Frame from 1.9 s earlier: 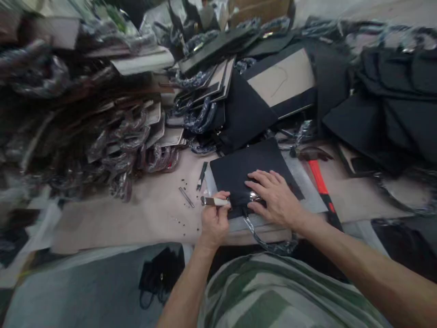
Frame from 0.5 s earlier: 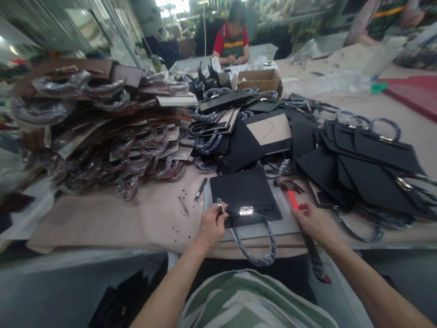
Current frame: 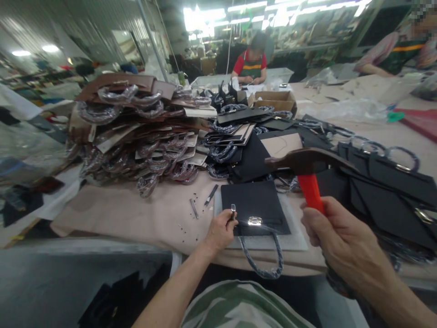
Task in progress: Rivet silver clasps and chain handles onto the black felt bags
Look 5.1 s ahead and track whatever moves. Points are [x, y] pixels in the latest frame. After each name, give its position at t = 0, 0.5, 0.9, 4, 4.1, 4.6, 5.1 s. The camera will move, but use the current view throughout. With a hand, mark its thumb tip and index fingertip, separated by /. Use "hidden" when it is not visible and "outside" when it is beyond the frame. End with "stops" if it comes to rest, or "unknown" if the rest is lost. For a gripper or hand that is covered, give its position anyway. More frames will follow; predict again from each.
claw hammer with red and black handle: [314, 205] [273, 212] [315, 227] [313, 234] stops
black bag with silver clasp and wrapped handles: [254, 208] [254, 208] [254, 208] hidden [246, 209] stops
two-pronged metal punch: [234, 211] [233, 212] [233, 214] [234, 207] [237, 210] [248, 210] [260, 215]
left hand: [233, 221]/[238, 219] [233, 222]/[237, 219] [234, 222]/[238, 220] [245, 216]/[245, 212] [247, 216]/[247, 212] [260, 217]/[258, 213] [269, 220]/[269, 219]
right hand: [297, 213]/[297, 222] [283, 213]/[289, 226] [308, 226]/[316, 240] unknown

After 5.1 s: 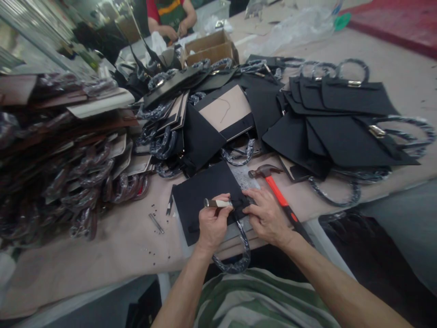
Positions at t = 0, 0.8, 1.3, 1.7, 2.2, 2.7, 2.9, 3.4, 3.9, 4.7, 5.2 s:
claw hammer with red and black handle: [280, 197] [280, 197] [280, 197] [280, 197] [280, 197] [280, 197] [282, 200] [316, 181] [301, 207] [282, 191] [282, 191]
two-pronged metal punch: [218, 203] [215, 203] [218, 202] [222, 201] [226, 202] [229, 198] [231, 198] [234, 194] [237, 195] [237, 194] [142, 209]
left hand: [229, 205]/[229, 203] [227, 203]/[228, 202] [229, 202]/[231, 202] [231, 203]/[234, 203] [233, 204]/[236, 203] [236, 204]/[238, 200] [235, 204]/[238, 200] [237, 204]/[240, 201] [237, 204]/[240, 204] [239, 204]/[241, 202] [152, 207]/[156, 213]
right hand: [254, 214]/[243, 213] [253, 214]/[244, 212] [253, 213]/[244, 211] [255, 212]/[246, 212] [258, 212]/[251, 214] [276, 205]/[271, 198] [285, 207]/[286, 203] [308, 206]/[310, 214] [320, 228]/[334, 236] [248, 198]/[241, 188] [239, 205]/[233, 199]

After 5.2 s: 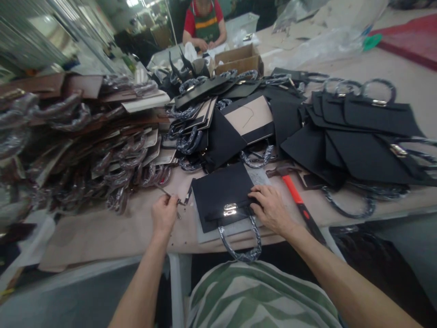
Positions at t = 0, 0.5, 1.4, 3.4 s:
black bag with silver clasp and wrapped handles: [225, 196] [225, 196] [226, 196] [210, 198]
two-pronged metal punch: [167, 194] [162, 203] [157, 212] [157, 212]
left hand: [176, 194]/[177, 200] [164, 212]/[162, 214] [214, 216]/[214, 216] [210, 223]/[216, 214]

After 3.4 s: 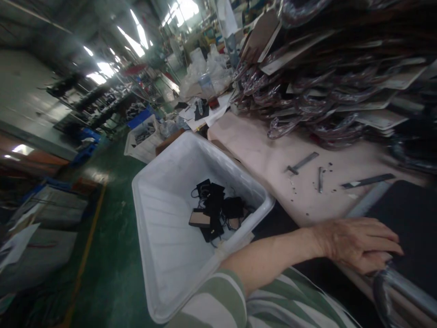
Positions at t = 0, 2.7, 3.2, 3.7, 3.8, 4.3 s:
black bag with silver clasp and wrapped handles: [406, 228] outside stops

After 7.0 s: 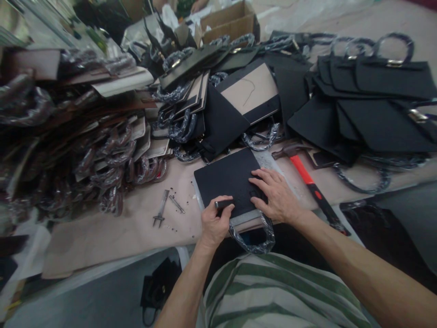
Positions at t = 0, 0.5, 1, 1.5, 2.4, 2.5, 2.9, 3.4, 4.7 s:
claw hammer with red and black handle: [309, 182] [309, 182] [309, 182] [310, 183] [421, 170] [364, 178] [300, 187] [302, 180] [302, 180]
flat dark metal chisel: [224, 204] [227, 206] [229, 202] [230, 202] [233, 196] [234, 197] [234, 200] [232, 202] [237, 200]
left hand: [230, 205]/[229, 200] [232, 205]/[233, 202] [232, 203]/[235, 200] [233, 203]/[236, 200] [235, 203]/[238, 200] [235, 202]/[238, 200] [235, 203]/[237, 200] [236, 204]/[237, 201] [239, 201]/[243, 198]
right hand: [253, 198]/[248, 181] [253, 198]/[248, 181] [255, 196]/[252, 181] [306, 185]/[307, 180] [333, 228]/[330, 232] unknown

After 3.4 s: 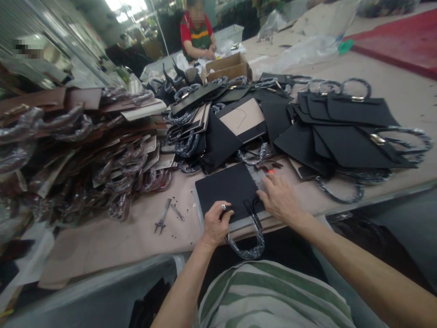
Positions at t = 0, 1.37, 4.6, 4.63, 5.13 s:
flat dark metal chisel: [226, 208] [230, 206] [147, 208] [147, 208] [145, 218]
right hand: [260, 190]/[261, 180] [247, 199]/[243, 187] [244, 205]/[240, 193] stops

